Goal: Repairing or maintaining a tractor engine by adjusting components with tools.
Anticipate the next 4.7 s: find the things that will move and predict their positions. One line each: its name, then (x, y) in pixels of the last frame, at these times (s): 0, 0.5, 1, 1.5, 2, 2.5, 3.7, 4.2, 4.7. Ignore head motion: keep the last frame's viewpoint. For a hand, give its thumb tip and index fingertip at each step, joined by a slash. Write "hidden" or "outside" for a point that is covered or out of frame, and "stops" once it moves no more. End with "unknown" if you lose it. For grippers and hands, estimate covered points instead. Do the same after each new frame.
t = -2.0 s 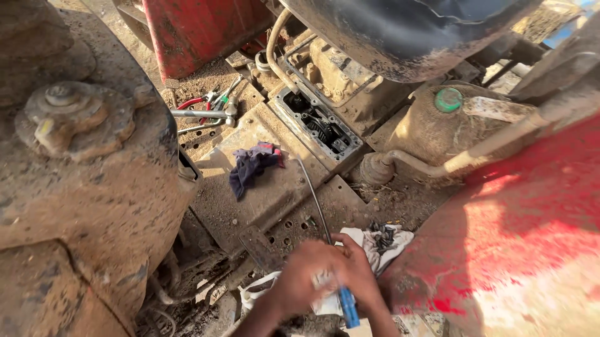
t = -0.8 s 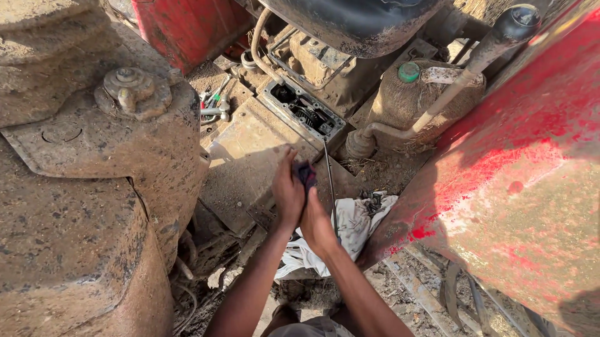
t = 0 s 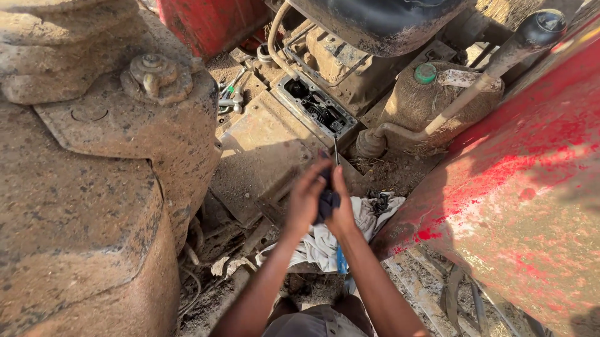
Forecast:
dark purple rag: (326, 195) (296, 189) (300, 300) outside outside outside outside outside outside
left hand: (319, 179)/(324, 162) (284, 172)/(287, 157) (280, 288)/(274, 270) outside outside outside outside outside outside
right hand: (345, 169)/(323, 157) (357, 195)/(319, 184) (330, 293)/(310, 273) outside outside outside outside outside outside

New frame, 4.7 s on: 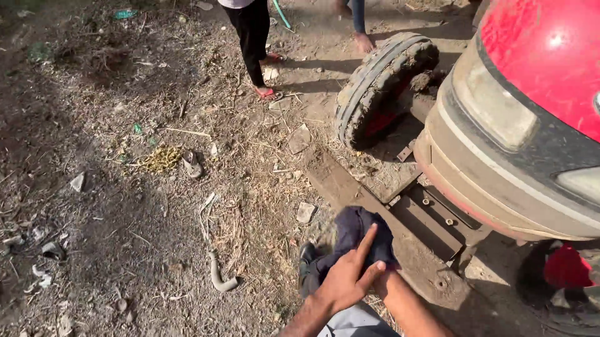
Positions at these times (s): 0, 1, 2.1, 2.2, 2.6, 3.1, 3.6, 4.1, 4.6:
dark purple rag: (358, 239) (408, 119) (489, 84) (488, 82) (484, 110) (515, 57) (506, 50) outside outside
left hand: (381, 268)/(370, 229) (402, 123)/(392, 127) (488, 77)/(483, 90) (487, 84)/(479, 94) (505, 90)/(499, 92) (488, 47)/(485, 53) (500, 33)/(498, 42) outside outside
right hand: (360, 243)/(351, 225) (423, 104)/(410, 105) (480, 72)/(488, 75) (477, 69)/(481, 73) (475, 113)/(471, 109) (534, 55)/(534, 77) (516, 64)/(515, 67) outside/(557, 1) outside

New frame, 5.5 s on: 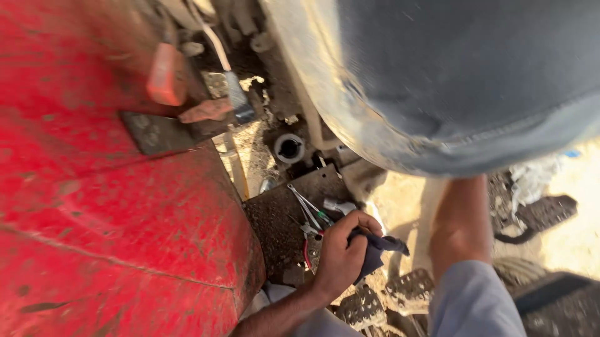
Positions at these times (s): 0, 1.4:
dark purple rag: (373, 251) (319, 269)
left hand: (358, 238)/(374, 231) (309, 241)/(319, 241)
right hand: (518, 76)/(510, 85) outside/(526, 312)

